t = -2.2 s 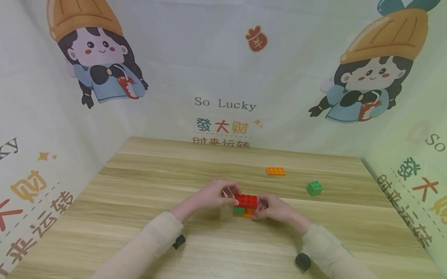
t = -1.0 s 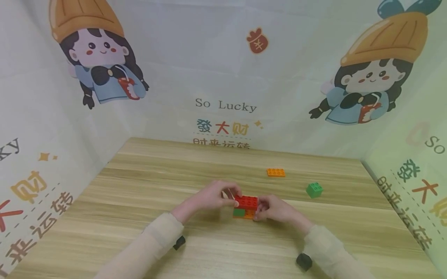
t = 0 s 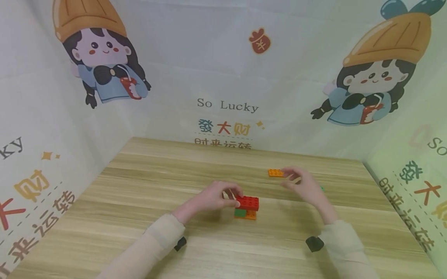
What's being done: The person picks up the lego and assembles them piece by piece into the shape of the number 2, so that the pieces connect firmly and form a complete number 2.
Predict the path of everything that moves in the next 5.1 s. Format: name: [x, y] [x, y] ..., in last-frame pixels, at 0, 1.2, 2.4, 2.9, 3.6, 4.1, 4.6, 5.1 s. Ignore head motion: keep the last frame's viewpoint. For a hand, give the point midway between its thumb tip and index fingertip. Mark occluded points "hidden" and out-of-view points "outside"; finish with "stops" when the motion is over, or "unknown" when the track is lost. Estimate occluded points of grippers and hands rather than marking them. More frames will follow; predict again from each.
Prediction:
green square lego brick: [322, 189] [322, 189] [311, 190] [304, 186] [289, 181] [276, 177] [264, 177] [258, 185]
right hand: [272, 174] [301, 182] [300, 185] [294, 180] [281, 177] [268, 173] [259, 175] [252, 181]

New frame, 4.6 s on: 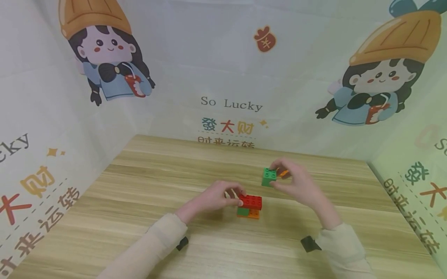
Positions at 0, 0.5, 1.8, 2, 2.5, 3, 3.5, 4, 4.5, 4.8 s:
green square lego brick: [269, 177] [262, 184] [260, 191] [259, 192] [259, 194] stops
right hand: [262, 174] [255, 181] [253, 187] [252, 188] stops

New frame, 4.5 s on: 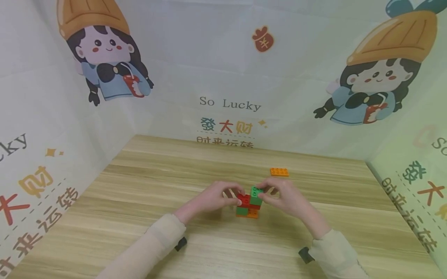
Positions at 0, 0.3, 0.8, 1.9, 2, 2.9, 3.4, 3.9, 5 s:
right hand: [250, 189] [249, 190] [249, 189] [249, 189] [249, 189] [248, 188] [248, 188] [253, 181] [265, 161]

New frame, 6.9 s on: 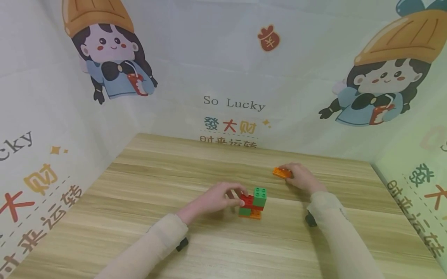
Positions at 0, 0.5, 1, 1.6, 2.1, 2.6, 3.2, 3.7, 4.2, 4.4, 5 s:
flat orange lego plate: [282, 173] [282, 171] [282, 169] [282, 167] [278, 171] [274, 173] [267, 175] [263, 176] [259, 180] [259, 183] [256, 188]
right hand: [273, 171] [274, 169] [274, 167] [275, 167] [272, 169] [269, 172] [263, 173] [259, 176] [257, 180] [256, 182] [254, 186]

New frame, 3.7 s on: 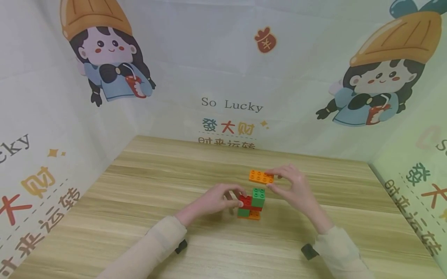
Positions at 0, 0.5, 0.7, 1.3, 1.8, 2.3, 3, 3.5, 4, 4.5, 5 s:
flat orange lego plate: [261, 177] [257, 181] [257, 183] [255, 188] [253, 190] [253, 190] [253, 190] [252, 190] [252, 190] [253, 190] [253, 185]
right hand: [258, 177] [255, 181] [254, 183] [252, 187] [251, 188] [252, 187] [252, 187] [252, 187] [252, 187] [252, 187] [252, 182]

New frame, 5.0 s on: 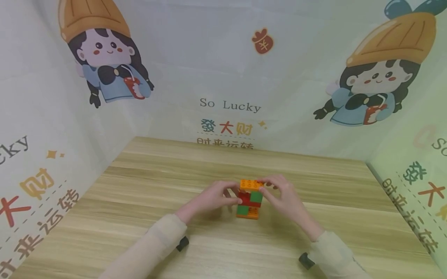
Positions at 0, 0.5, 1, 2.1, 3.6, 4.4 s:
red, green and orange lego assembly: [249, 205] [249, 202] [249, 199] [249, 195] stops
green square lego brick: [256, 197] [257, 191] [256, 186] [256, 181] stops
flat orange lego plate: [251, 185] [251, 180] [251, 176] [252, 172] [254, 175] [253, 176]

